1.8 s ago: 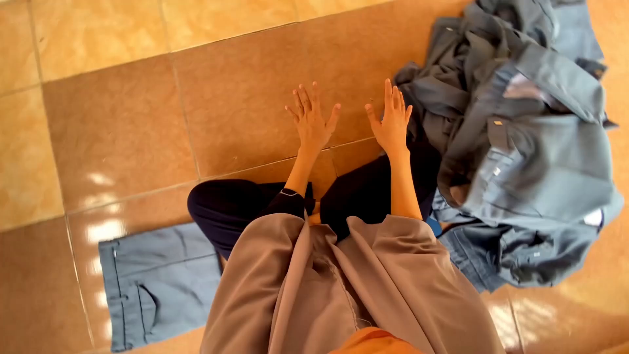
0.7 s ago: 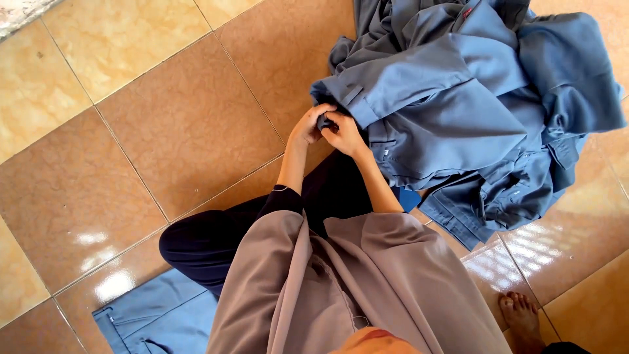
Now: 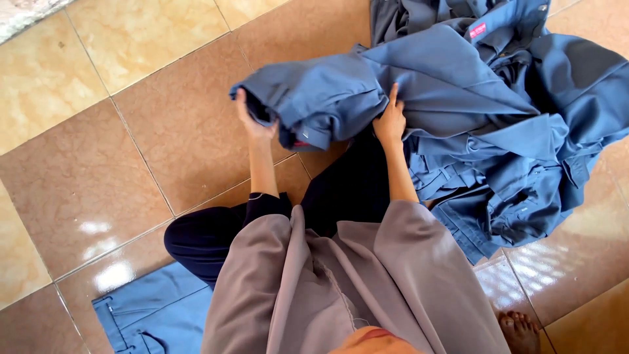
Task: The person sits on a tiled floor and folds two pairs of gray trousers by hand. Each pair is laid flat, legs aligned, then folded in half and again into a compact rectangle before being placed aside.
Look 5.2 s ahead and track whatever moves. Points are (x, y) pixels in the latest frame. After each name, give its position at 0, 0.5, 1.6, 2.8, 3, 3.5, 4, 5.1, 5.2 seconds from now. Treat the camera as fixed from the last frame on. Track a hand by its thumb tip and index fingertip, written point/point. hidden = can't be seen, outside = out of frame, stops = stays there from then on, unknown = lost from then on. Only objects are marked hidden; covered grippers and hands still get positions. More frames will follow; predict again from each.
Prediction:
gray trousers: (359, 93) (313, 110) (252, 137) (240, 140) (239, 141) (226, 147) (193, 152) (174, 162) (181, 159)
left hand: (242, 77)/(252, 78) (290, 115)/(271, 98) (215, 169)/(208, 169) (216, 173)/(182, 173) (217, 172)/(186, 171) (188, 169)/(183, 170) (171, 165)/(153, 152) (112, 185)/(92, 180) (111, 186)/(91, 183)
right hand: (378, 117)/(397, 85) (313, 112)/(308, 110) (283, 140)/(277, 117) (269, 169)/(254, 160) (262, 175)/(246, 173) (270, 165)/(250, 160) (210, 159)/(203, 154) (262, 127)/(257, 79) (266, 135)/(260, 109)

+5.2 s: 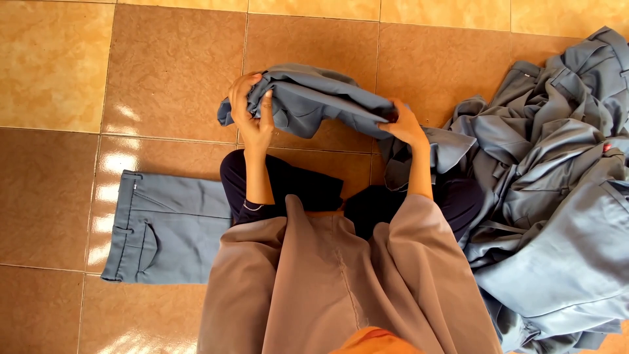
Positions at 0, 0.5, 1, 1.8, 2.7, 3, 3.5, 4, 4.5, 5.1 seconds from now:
gray trousers: (336, 102) (345, 97) (354, 66) (351, 96) (350, 100) (323, 96) (304, 111) (321, 111) (362, 53) (323, 96)
left hand: (266, 89)/(260, 76) (254, 77)/(253, 59) (226, 96)/(214, 90) (329, 133)/(333, 126) (339, 98)/(347, 90) (279, 78)/(291, 67) (239, 67)/(238, 52) (231, 68)/(241, 77) (251, 79)/(217, 52) (279, 125)/(283, 99)
right hand: (376, 126)/(383, 103) (454, 89)/(450, 82) (409, 123)/(404, 116) (372, 143)/(368, 135) (370, 130)/(386, 119) (400, 121)/(401, 116) (386, 145)/(385, 132) (426, 120)/(420, 115) (500, 105)/(496, 88) (414, 139)/(411, 136)

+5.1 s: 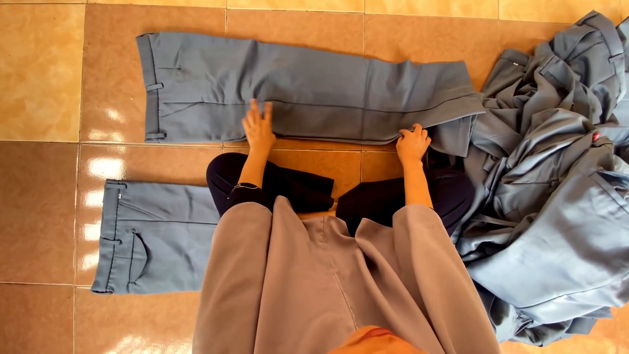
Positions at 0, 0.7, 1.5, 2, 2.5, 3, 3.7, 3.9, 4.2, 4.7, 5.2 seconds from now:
gray trousers: (310, 96) (252, 93) (247, 94) stops
left hand: (266, 128)/(268, 102) (249, 124)/(234, 100) (268, 131)/(248, 113) (287, 135)/(279, 120) (287, 137)/(280, 123) (283, 136)/(279, 125) (284, 134)/(283, 132) (287, 140)/(285, 132) (285, 140)/(283, 129) (285, 139)/(281, 126) (280, 140)/(275, 129)
right hand: (403, 136)/(401, 133) (391, 146)/(392, 127) (373, 142)/(380, 129) (375, 140)/(387, 131) (375, 137)/(390, 125) (395, 124)/(397, 141) (397, 135)/(399, 133) (405, 132)/(408, 130) (392, 132)/(399, 134) (398, 135)/(409, 132) (391, 140)/(403, 139)

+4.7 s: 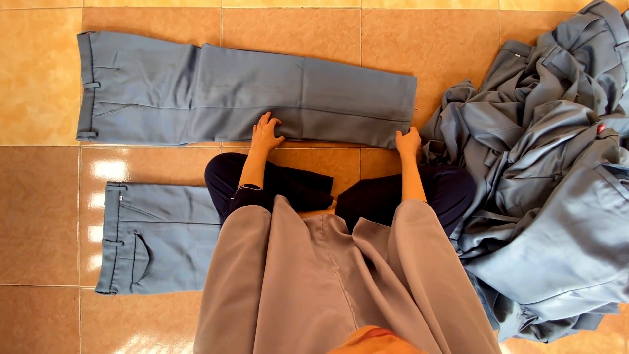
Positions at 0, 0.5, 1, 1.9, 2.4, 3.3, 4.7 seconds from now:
gray trousers: (244, 95) (244, 95) (247, 96) (276, 99) (251, 98) (231, 98) (334, 100)
left hand: (284, 138)/(280, 125) (279, 140)/(274, 128) (282, 143)/(281, 138) (285, 129)/(281, 125) (301, 132)/(300, 133) (250, 112)/(238, 101) (277, 122)/(269, 113)
right hand: (398, 131)/(409, 128) (390, 137)/(403, 136) (409, 114)/(414, 117) (413, 120)/(423, 108) (337, 141)/(338, 141) (355, 134)/(368, 127) (452, 115)/(474, 105)

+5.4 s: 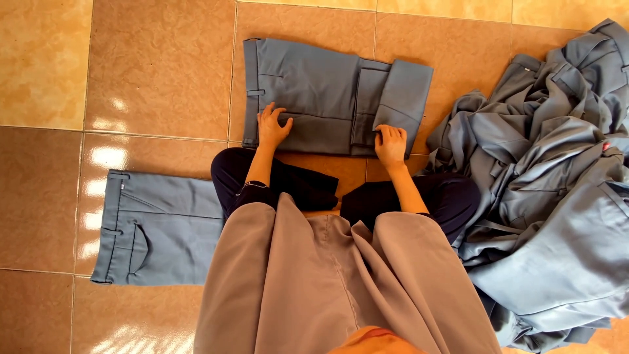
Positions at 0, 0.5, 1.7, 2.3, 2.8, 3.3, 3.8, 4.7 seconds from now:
gray trousers: (332, 101) (322, 100) (298, 98) (317, 90) (321, 92) (327, 95) stops
left hand: (292, 118)/(285, 109) (303, 116)/(304, 119) (300, 138)/(283, 120) (272, 107)/(257, 89) (305, 145)/(282, 138) (306, 127)/(286, 120) (301, 114)/(297, 121) (298, 134)/(286, 125)
right hand: (379, 133)/(377, 129) (333, 131)/(330, 128) (345, 134)/(357, 120) (312, 165)/(314, 164) (362, 141)/(376, 128) (355, 144)/(371, 132) (364, 133)/(364, 128) (350, 138)/(361, 125)

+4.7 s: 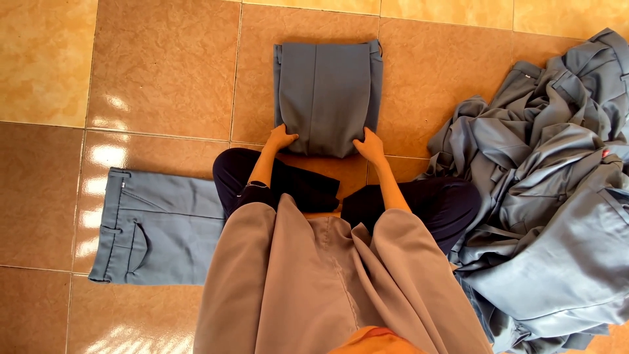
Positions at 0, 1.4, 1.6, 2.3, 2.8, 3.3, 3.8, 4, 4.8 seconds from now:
gray trousers: (327, 98) (329, 103) (329, 104) (393, 79) (357, 103) (345, 112) stops
left hand: (300, 136)/(287, 127) (289, 129)/(279, 114) (306, 125)/(294, 101) (357, 110)/(370, 112) (316, 129)/(306, 122) (300, 138)/(294, 127) (292, 122)/(287, 117) (291, 117)/(287, 113) (306, 122)/(304, 122)
right hand: (351, 141)/(361, 128) (365, 145)/(382, 134) (362, 143)/(374, 128) (348, 110)/(343, 92) (329, 150)/(328, 140) (377, 150)/(392, 143) (380, 138)/(387, 134) (388, 123)/(393, 117) (377, 133)/(380, 127)

